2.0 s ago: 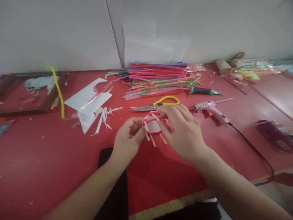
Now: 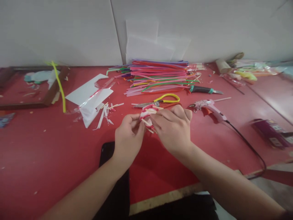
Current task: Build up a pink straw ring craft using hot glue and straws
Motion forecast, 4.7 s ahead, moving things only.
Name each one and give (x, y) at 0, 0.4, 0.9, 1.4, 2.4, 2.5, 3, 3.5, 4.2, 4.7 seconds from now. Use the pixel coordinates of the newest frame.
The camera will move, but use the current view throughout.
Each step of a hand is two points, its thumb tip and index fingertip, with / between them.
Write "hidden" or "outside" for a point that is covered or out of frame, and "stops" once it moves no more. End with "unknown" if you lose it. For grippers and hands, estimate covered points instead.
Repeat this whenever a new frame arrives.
pink ring craft with white base and wooden sticks: (148, 116) (150, 117) (152, 120) (154, 119) (155, 116) (155, 116) (153, 116) (154, 117) (156, 119) (157, 119)
left hand: (145, 120)/(141, 117) (146, 121)/(143, 118) (147, 125)/(147, 119) (149, 126)/(148, 122) (151, 124)/(147, 121) (152, 123)/(146, 121) (153, 121)/(146, 119) (155, 124)/(149, 121) (151, 125)/(150, 121) (147, 116)/(144, 116)
right hand: (155, 115)/(152, 121) (153, 115)/(152, 121) (157, 114)/(154, 120) (157, 116)/(155, 123) (154, 117)/(151, 118) (153, 117)/(151, 117) (158, 113)/(152, 112) (155, 113)/(154, 113) (154, 115)/(159, 103) (157, 111)/(157, 107)

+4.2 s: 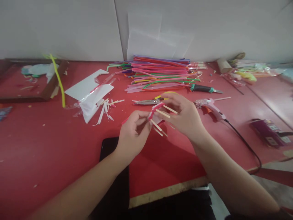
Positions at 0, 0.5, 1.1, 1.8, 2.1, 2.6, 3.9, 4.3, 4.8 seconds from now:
pink ring craft with white base and wooden sticks: (157, 116) (158, 116) (159, 116) (159, 115) (160, 114) (157, 117) (157, 124) (159, 127) (155, 137)
left hand: (152, 121)/(151, 118) (148, 112)/(145, 113) (149, 114)/(146, 112) (142, 115)/(141, 114) (130, 105)/(121, 99) (138, 109)/(142, 106) (149, 123)/(150, 121) (150, 125)/(150, 122) (152, 129)/(152, 128)
right hand: (155, 112)/(160, 100) (158, 108)/(158, 104) (158, 108)/(159, 105) (156, 107)/(160, 104) (159, 104)/(161, 102) (156, 108)/(158, 105) (158, 122)/(150, 115) (172, 102)/(174, 112) (158, 132)/(151, 124)

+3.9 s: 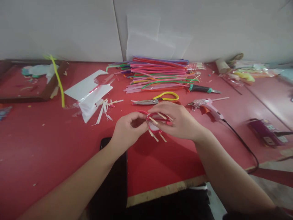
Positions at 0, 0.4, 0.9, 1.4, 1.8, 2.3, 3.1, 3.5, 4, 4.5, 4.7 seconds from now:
pink ring craft with white base and wooden sticks: (155, 124) (157, 127) (153, 137) (149, 110) (146, 105) (138, 107) (146, 110) (144, 110) (132, 100) (111, 97) (111, 96)
scissors with yellow and red handles: (155, 101) (155, 101) (155, 101) (155, 101) (155, 101) (155, 101) (155, 101) (155, 101) (155, 103) (168, 112) (165, 114)
left hand: (148, 123)/(149, 121) (148, 125)/(148, 122) (150, 129)/(150, 128) (130, 102)/(140, 105) (149, 119)/(135, 101) (149, 119)/(132, 101) (153, 122)/(144, 108) (153, 123)/(139, 105) (142, 110)/(126, 104) (126, 102)/(99, 92) (127, 103)/(97, 91)
right hand: (156, 122)/(148, 115) (170, 102)/(171, 112) (156, 132)/(149, 124) (158, 108)/(157, 102) (154, 107)/(154, 106) (151, 122)/(148, 122) (161, 122)/(151, 122) (160, 120)/(151, 121) (170, 107)/(162, 102) (167, 121)/(175, 121) (164, 125)/(173, 126)

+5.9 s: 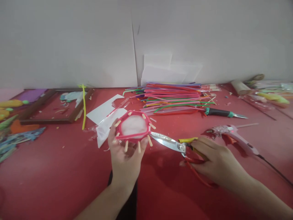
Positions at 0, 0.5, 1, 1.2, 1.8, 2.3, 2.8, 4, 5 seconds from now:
pink ring craft with white base and wooden sticks: (134, 126) (134, 126) (134, 125) (132, 127) (132, 126) (134, 127) (135, 127) (146, 127) (138, 126)
scissors with yellow and red handles: (182, 147) (182, 148) (183, 147) (182, 149) (181, 147) (180, 148) (178, 149) (175, 133) (179, 134)
left hand: (147, 135)/(121, 119) (147, 135)/(124, 119) (147, 134)/(126, 120) (147, 137)/(117, 120) (146, 135)/(119, 120) (148, 136)/(123, 120) (148, 134)/(123, 119) (153, 138)/(141, 124) (150, 135)/(127, 117)
right hand: (184, 156)/(188, 151) (182, 157)/(189, 152) (183, 157)/(191, 153) (183, 159)/(189, 154) (186, 154)/(193, 153) (184, 155)/(193, 157) (181, 157)/(193, 160) (183, 143)/(178, 139) (152, 130)/(150, 133)

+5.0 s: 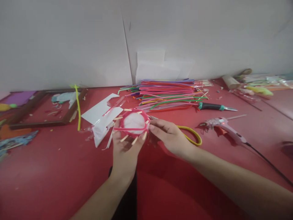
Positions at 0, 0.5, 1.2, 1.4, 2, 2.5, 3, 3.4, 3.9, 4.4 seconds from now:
pink ring craft with white base and wooden sticks: (135, 123) (129, 123) (134, 123) (134, 123) (141, 123) (140, 123) (135, 122) (140, 123) (133, 122) (131, 122)
left hand: (146, 131)/(123, 116) (139, 128)/(130, 129) (120, 122)/(142, 126) (120, 122)/(142, 125) (146, 132)/(134, 128) (149, 132)/(138, 126) (144, 129)/(131, 127) (149, 132)/(137, 126) (144, 129)/(131, 126) (140, 127)/(130, 126)
right hand: (148, 126)/(146, 130) (153, 130)/(150, 134) (155, 129)/(153, 133) (155, 130)/(153, 133) (152, 133)/(150, 135) (152, 133)/(152, 137) (156, 132)/(156, 134) (151, 132)/(151, 135) (157, 131)/(157, 134) (155, 130)/(153, 137)

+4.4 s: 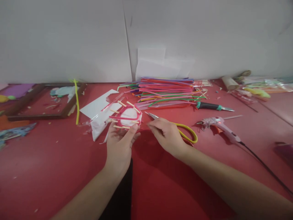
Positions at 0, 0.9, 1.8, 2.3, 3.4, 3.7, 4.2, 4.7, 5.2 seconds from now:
pink ring craft with white base and wooden sticks: (129, 117) (141, 122) (165, 156) (160, 147) (158, 140) (161, 139) (159, 134) (158, 132) (157, 131)
left hand: (137, 122)/(128, 121) (151, 134)/(132, 115) (157, 138)/(161, 138) (163, 149)/(160, 132) (150, 139)/(153, 123) (165, 154)/(161, 125) (152, 134)/(160, 129) (150, 129)/(154, 128) (151, 132)/(153, 125)
right hand: (152, 126)/(150, 133) (163, 130)/(163, 133) (172, 136)/(166, 143) (165, 134)/(165, 137) (165, 137)/(170, 136) (167, 135)/(167, 134) (167, 137)/(171, 139) (167, 138)/(166, 129) (162, 136)/(167, 139)

